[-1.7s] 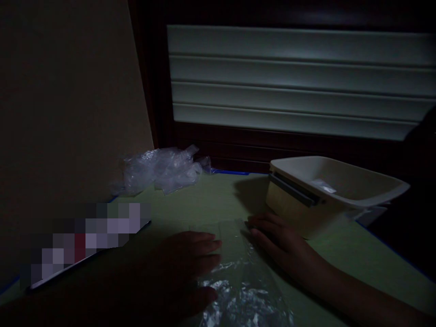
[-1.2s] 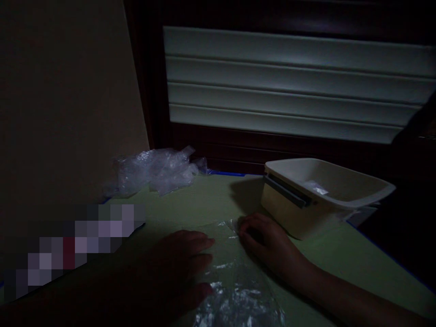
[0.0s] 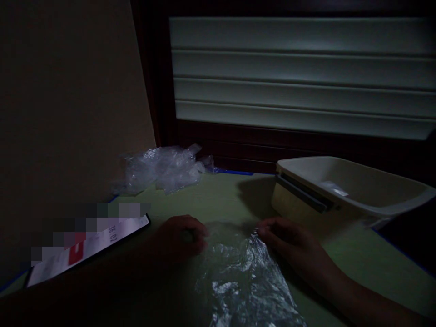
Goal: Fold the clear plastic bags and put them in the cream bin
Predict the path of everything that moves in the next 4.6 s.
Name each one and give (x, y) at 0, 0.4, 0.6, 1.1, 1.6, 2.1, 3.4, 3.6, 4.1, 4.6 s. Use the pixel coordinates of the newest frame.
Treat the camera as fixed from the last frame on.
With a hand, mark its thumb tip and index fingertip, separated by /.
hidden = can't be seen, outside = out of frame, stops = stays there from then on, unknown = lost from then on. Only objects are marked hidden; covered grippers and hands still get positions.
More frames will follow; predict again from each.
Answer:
clear plastic bag: (244, 280) (244, 280) (242, 288) (243, 297) (246, 305) (237, 311) (243, 295) (246, 298) (240, 289) (242, 292)
left hand: (204, 241)/(205, 239) (203, 242)/(203, 244) (202, 240)/(204, 247) (196, 244)/(203, 257) (194, 254)/(197, 264) (194, 253)/(195, 260) (209, 256)/(211, 242) (208, 253)/(207, 257) (203, 244)/(201, 248) (204, 245)/(207, 253)
right hand: (257, 228)/(256, 233) (256, 230)/(254, 234) (259, 235)/(257, 242) (266, 246)/(254, 251) (270, 252)/(252, 249) (222, 256)/(217, 255) (270, 243)/(265, 246) (269, 242)/(263, 241) (261, 253)/(259, 242) (264, 247)/(268, 254)

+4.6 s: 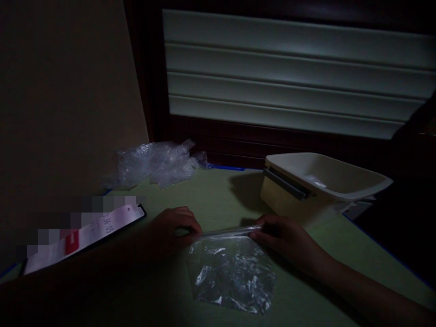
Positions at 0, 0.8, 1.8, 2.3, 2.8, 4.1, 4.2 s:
clear plastic bag: (232, 271) (233, 273) (224, 272) (220, 268) (230, 267) (226, 259) (226, 260)
left hand: (198, 232)/(200, 240) (196, 243)/(199, 249) (187, 255)/(195, 255) (186, 255)/(192, 255) (185, 252)/(188, 257) (198, 247)/(203, 247) (198, 247)/(205, 250)
right hand: (252, 232)/(255, 239) (258, 246)/(254, 257) (242, 250)/(225, 248) (243, 255)/(231, 248) (256, 242)/(252, 241) (252, 253)/(248, 253) (255, 251)/(252, 256)

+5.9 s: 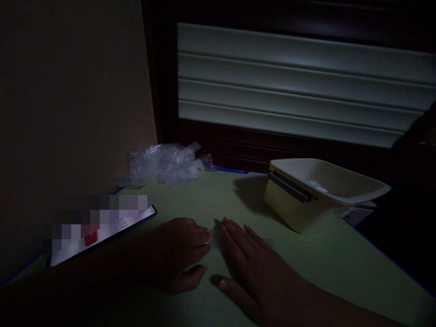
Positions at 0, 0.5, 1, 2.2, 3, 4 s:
clear plastic bag: (217, 241) (229, 241) (233, 240) (234, 238) (239, 231) (224, 230)
right hand: (220, 284)/(218, 232) (247, 282)/(239, 237) (257, 268)/(258, 229) (260, 266)/(253, 232) (214, 264)/(210, 232) (260, 240)/(247, 222)

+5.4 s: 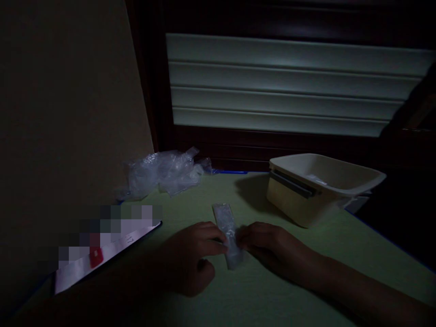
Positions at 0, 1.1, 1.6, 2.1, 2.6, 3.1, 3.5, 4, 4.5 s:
clear plastic bag: (228, 235) (231, 226) (228, 230) (226, 232) (225, 224) (229, 227) (231, 229) (229, 230) (232, 239)
left hand: (206, 265)/(233, 257) (226, 246)/(222, 256) (225, 243)/(222, 253) (221, 244)/(217, 250) (227, 250)/(228, 253) (224, 251)/(230, 247) (222, 250)/(230, 246) (219, 244)/(229, 237) (223, 242)/(227, 238)
right hand: (246, 249)/(234, 252) (239, 241)/(242, 252) (237, 241)/(244, 256) (236, 243)/(236, 239) (237, 246)/(231, 244) (242, 254)/(233, 253) (240, 251)/(233, 249) (240, 249)/(233, 243) (241, 244)/(236, 247)

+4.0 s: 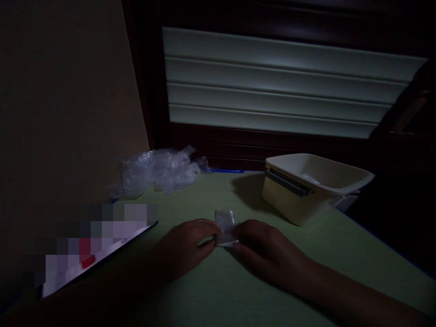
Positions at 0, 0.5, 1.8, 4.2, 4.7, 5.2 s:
clear plastic bag: (225, 229) (229, 238) (221, 252) hidden hidden hidden
left hand: (216, 243)/(225, 236) (219, 241)/(223, 237) (221, 241)/(212, 245) (222, 240)/(218, 242) (222, 240)/(219, 243) (210, 235)/(216, 237)
right hand: (236, 248)/(229, 241) (237, 243)/(232, 246) (228, 248)/(222, 230) unknown

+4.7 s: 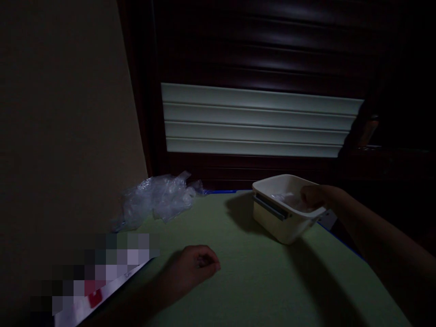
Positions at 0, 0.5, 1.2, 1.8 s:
left hand: (219, 266)/(217, 269) (208, 262)/(214, 263) (203, 256)/(196, 240) (203, 256)/(196, 241)

